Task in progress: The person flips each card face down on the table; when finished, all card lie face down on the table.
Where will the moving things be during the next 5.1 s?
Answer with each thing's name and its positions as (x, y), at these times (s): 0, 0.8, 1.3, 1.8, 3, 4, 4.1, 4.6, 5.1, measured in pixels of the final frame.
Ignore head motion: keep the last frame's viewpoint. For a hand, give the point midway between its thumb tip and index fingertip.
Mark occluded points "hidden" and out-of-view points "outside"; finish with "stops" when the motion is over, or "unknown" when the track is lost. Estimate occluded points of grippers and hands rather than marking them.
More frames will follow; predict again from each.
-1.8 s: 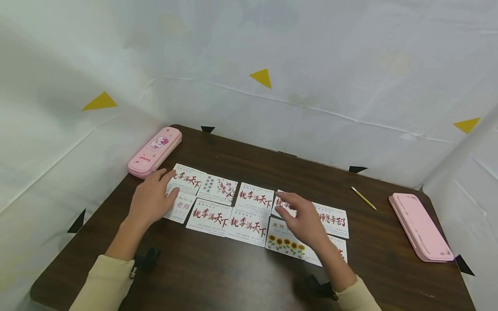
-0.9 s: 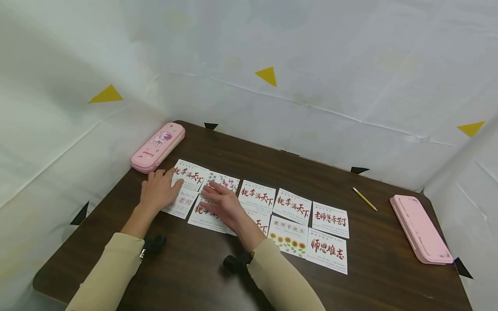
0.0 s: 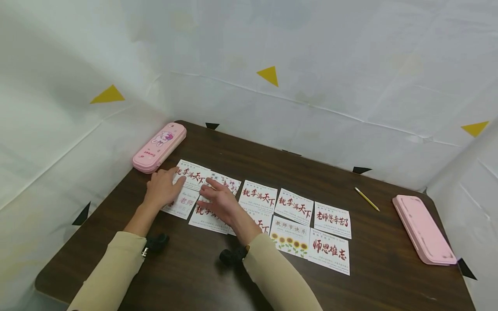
left hand: (186, 171) (179, 167) (177, 166) (177, 165) (179, 158) (184, 164) (184, 165) (187, 165) (209, 173)
right hand: (209, 183) (209, 183) (210, 180) (213, 178) (209, 179) (207, 180) (207, 180) (222, 179) (241, 185)

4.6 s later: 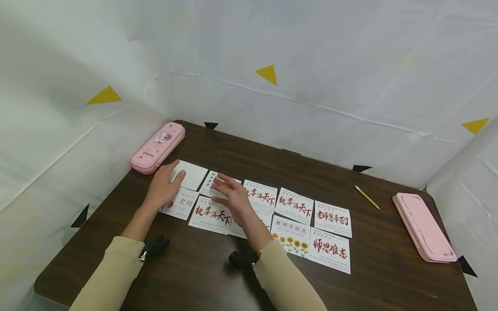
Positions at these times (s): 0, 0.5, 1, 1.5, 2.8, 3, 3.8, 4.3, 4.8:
left hand: (186, 165) (209, 173) (210, 174) (211, 174) (212, 174) (212, 174) (206, 168) stops
right hand: (222, 179) (241, 185) (242, 188) (243, 188) (245, 186) (245, 185) (243, 180) (241, 180) (241, 184)

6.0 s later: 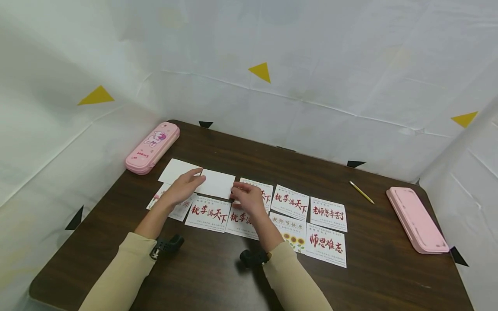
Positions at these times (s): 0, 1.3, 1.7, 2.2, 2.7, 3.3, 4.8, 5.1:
left hand: (207, 172) (243, 181) (242, 179) (240, 178) (238, 176) (240, 175) (241, 181) (245, 181)
right hand: (236, 185) (276, 192) (275, 192) (276, 190) (275, 188) (275, 185) (271, 190) (281, 189)

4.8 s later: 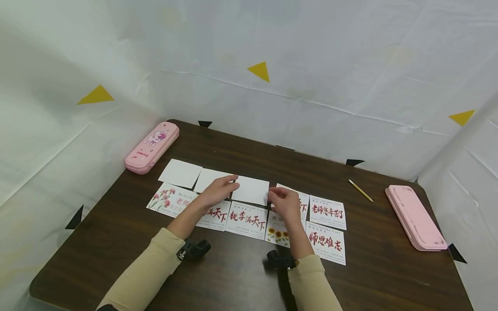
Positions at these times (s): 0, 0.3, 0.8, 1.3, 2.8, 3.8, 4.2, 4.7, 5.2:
white card with red calligraphy: (291, 200) (291, 200) (291, 200) (290, 201) (297, 191) (289, 196) stops
left hand: (241, 180) (245, 180) (272, 185) (280, 186) (278, 179) (278, 181) (278, 182) (277, 183) (287, 187)
right hand: (270, 189) (280, 187) (312, 200) (311, 202) (313, 191) (308, 197) (308, 198) (308, 198) (322, 198)

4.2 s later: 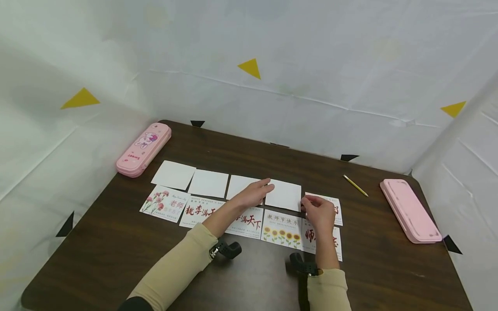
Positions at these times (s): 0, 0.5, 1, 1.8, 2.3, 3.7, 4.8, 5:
left hand: (273, 181) (272, 181) (282, 185) (312, 191) stops
right hand: (304, 195) (304, 195) (318, 195) (343, 207) (342, 208) (344, 200) (336, 202) (337, 204)

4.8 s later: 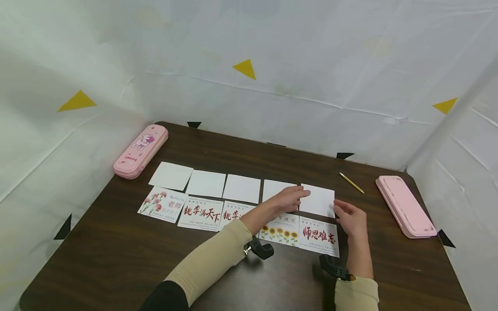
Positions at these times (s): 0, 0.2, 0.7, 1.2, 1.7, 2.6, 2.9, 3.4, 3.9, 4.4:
left hand: (306, 188) (306, 188) (305, 188) (248, 185) (161, 188) (159, 189) (157, 190) (151, 191) stops
right hand: (333, 200) (333, 201) (337, 201) (289, 191) (200, 207) (187, 204) stops

